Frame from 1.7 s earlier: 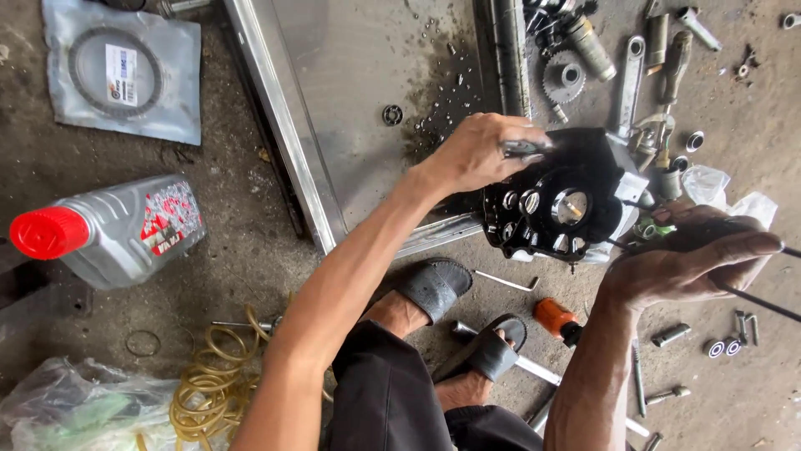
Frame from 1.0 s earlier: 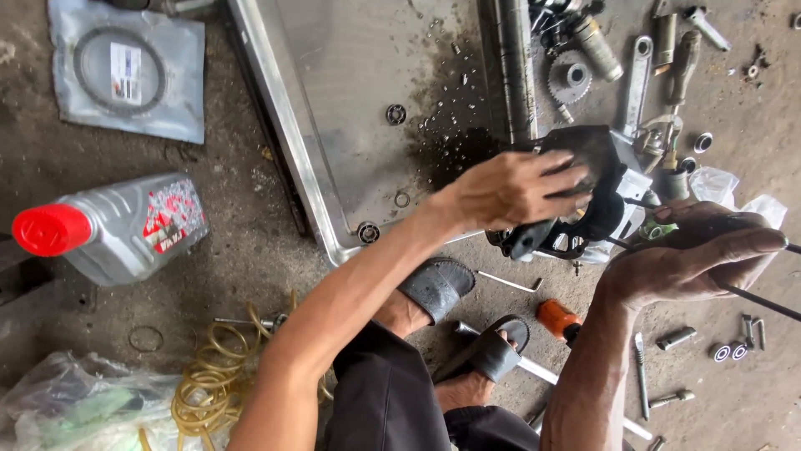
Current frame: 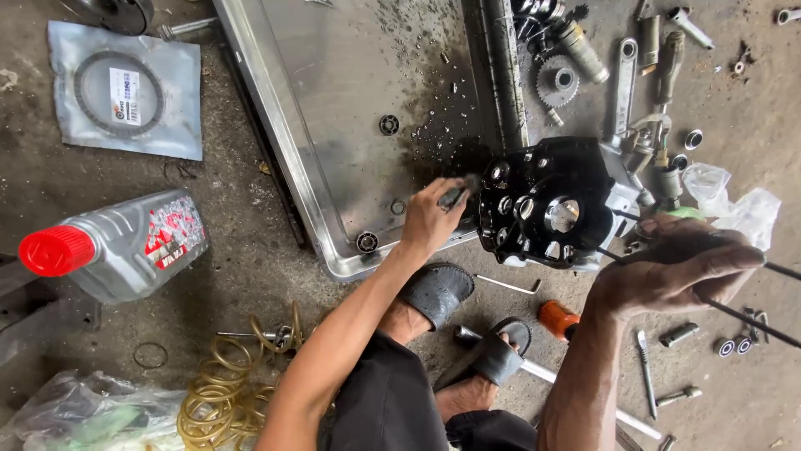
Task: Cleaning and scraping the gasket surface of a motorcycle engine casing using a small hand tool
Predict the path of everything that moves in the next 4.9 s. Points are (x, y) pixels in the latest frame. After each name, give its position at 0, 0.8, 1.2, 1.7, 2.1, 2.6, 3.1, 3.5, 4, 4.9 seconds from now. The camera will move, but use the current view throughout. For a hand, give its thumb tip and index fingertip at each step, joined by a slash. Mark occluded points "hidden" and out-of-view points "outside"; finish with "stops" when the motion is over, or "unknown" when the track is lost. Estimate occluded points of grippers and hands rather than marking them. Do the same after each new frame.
black engine casing with long studs: (554, 204) (583, 198) (558, 194) (565, 196) (554, 209) stops
small grey-green handled brush: (456, 193) (531, 172) (495, 154) (518, 175) (456, 168) (526, 152) (497, 160) (490, 171) (479, 191) (447, 189)
left hand: (466, 195)/(462, 180) (564, 166)/(563, 151) (539, 148)/(534, 141) (561, 167)/(561, 158) (471, 172)/(467, 168) (545, 161)/(550, 145) (519, 170)/(521, 156) (523, 182)/(524, 169) (504, 191)/(504, 180) (461, 193)/(458, 187)
right hand: (745, 258)/(696, 245) (750, 237)/(699, 226) (734, 227)/(694, 214) (730, 233)/(685, 225) (748, 266)/(715, 247) (753, 266)/(758, 239) (745, 268)/(735, 243) (741, 272)/(717, 259) (739, 275)/(714, 263) (754, 275)/(733, 251)

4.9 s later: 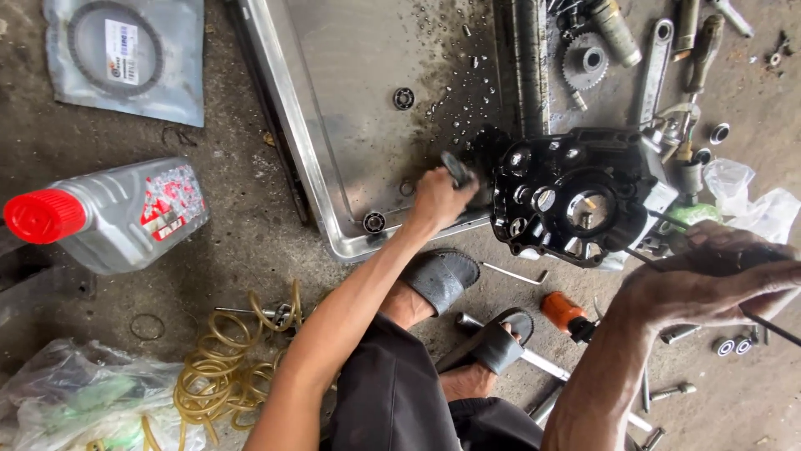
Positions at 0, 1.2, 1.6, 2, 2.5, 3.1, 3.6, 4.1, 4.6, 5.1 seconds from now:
small grey-green handled brush: (458, 172) (508, 158) (504, 173) (510, 167) (479, 136) (478, 143) (484, 145) (476, 140) (488, 146) (474, 143)
left hand: (472, 176)/(470, 170) (521, 162)/(524, 144) (515, 171)/(520, 153) (521, 164)/(527, 149) (507, 147)/(509, 154) (508, 152)/(508, 153) (499, 152)/(500, 137) (501, 151)/(501, 140) (502, 155)/(506, 143) (495, 148)/(498, 142)
right hand: (787, 277)/(762, 250) (793, 231)/(781, 216) (780, 217)/(749, 200) (772, 234)/(748, 222) (763, 251)/(735, 231) (762, 247)/(735, 232) (787, 253)/(733, 240) (791, 256)/(735, 242) (771, 254)/(737, 238) (763, 256)/(738, 245)

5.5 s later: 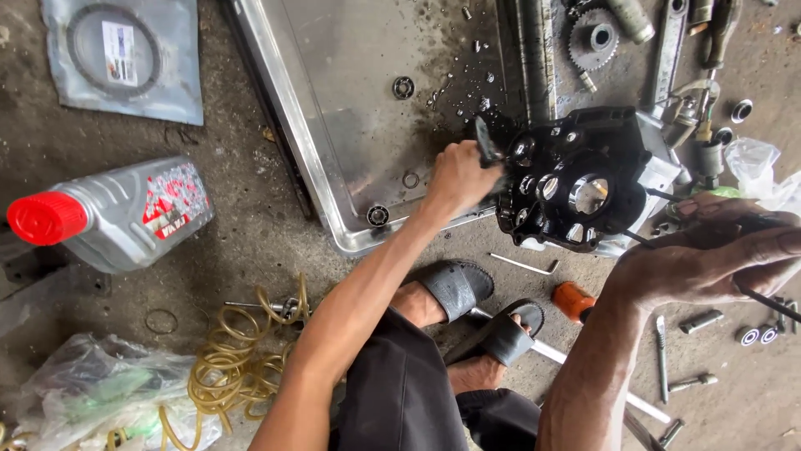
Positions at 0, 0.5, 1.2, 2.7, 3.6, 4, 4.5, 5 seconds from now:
black engine casing with long studs: (582, 180) (583, 179) (599, 157) (575, 159) (574, 148) (575, 140) (597, 158) (595, 162)
small grey-green handled brush: (488, 148) (502, 135) (467, 142) (502, 154) (493, 124) (477, 115) (487, 136) (494, 122)
left hand: (505, 163)/(498, 171) (505, 159)/(511, 152) (483, 149)/(478, 135) (505, 165)/(506, 156) (483, 126)/(503, 123) (475, 111)/(483, 96) (513, 138)/(507, 120) (523, 123)/(519, 111)
right hand: (780, 242)/(760, 221) (783, 244)/(761, 223) outside/(793, 226) (718, 294)/(679, 276) (732, 256)/(711, 242) (754, 233)/(720, 231) outside (789, 259)/(769, 241)

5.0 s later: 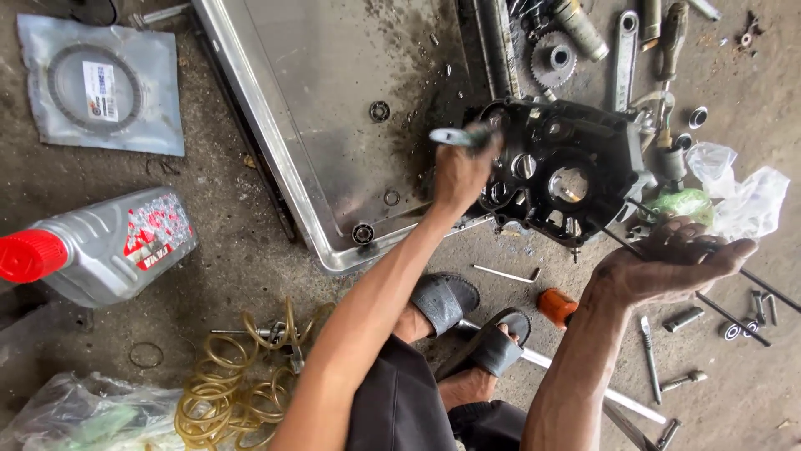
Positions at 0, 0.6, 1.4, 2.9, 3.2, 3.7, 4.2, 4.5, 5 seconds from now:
black engine casing with long studs: (561, 169) (559, 170) (548, 168) (547, 174) (553, 171) (547, 170) (536, 174) stops
small grey-green handled brush: (464, 137) (488, 132) (491, 117) (418, 163) (525, 187) (507, 167) (508, 166) (520, 198) (514, 214)
left hand: (492, 137)/(488, 125) (513, 140)/(508, 118) (499, 115)/(496, 96) (451, 167)/(446, 158) (534, 189)/(544, 170) (528, 177)/(515, 172) (520, 190)/(507, 190) (524, 222)/(515, 219) (511, 219)/(515, 219)
right hand: (740, 250)/(723, 234) (730, 254)/(724, 247) (708, 256)/(731, 236) (697, 277)/(661, 276) (704, 269)/(678, 261) (683, 278)/(655, 269) (665, 287)/(639, 266) (660, 294)/(626, 277) (659, 291)/(624, 284)

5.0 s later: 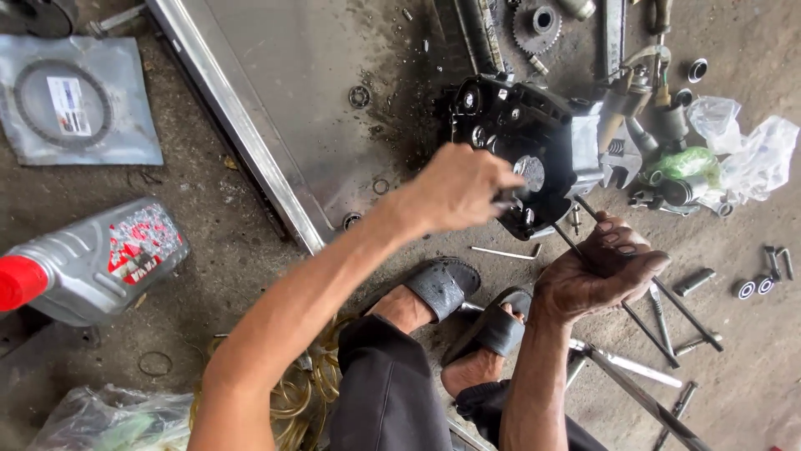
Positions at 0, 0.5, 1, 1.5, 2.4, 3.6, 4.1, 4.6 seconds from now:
black engine casing with long studs: (523, 150) (539, 148) (537, 137) (543, 138) (545, 144) (552, 148) (541, 147) (550, 120)
small grey-green handled brush: (507, 197) (433, 148) (523, 200) (500, 166) (474, 152) (452, 133) (450, 143) (430, 159)
left hand: (504, 201)/(508, 202) (447, 152)/(449, 140) (519, 206)/(543, 196) (504, 170)/(522, 160) (496, 158)/(501, 139) (479, 158)/(478, 154) (473, 170)/(473, 163) (459, 162)/(454, 147)
right hand: (659, 265)/(623, 261) (728, 224)/(679, 221) (721, 190)/(671, 194) (729, 193)/(697, 204) (738, 200)/(708, 202) (742, 219)/(750, 205) (724, 220)/(717, 213) (773, 143)/(713, 145)

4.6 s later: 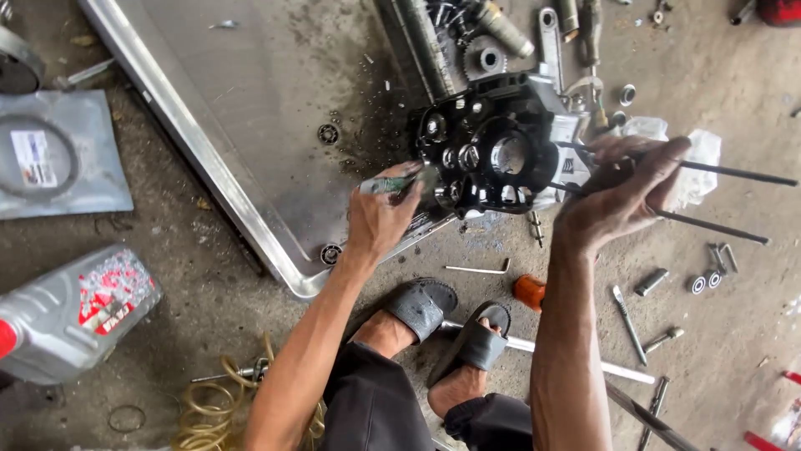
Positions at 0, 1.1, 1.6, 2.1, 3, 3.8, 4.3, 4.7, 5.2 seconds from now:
black engine casing with long studs: (498, 145) (501, 137) (493, 149) (504, 151) (494, 156) (493, 162) (492, 162) (483, 159) (496, 146)
small grey-green handled brush: (396, 184) (473, 181) (423, 178) (438, 156) (481, 196) (485, 183) (458, 257) (443, 282) (412, 190)
left hand: (423, 186)/(417, 172) (476, 159)/(488, 138) (435, 175)/(436, 159) (480, 156)/(477, 134) (505, 201)/(502, 183) (505, 213)/(504, 188) (486, 235)/(484, 214) (468, 262)/(465, 237) (422, 196)/(417, 185)
right hand: (677, 158)/(634, 160) (648, 153)/(611, 167) (655, 176)/(618, 180) (666, 181)/(631, 185) (631, 177)/(659, 185) (653, 201)/(620, 201) (639, 212)/(624, 194) (626, 210)/(602, 205) (670, 163)/(634, 160)

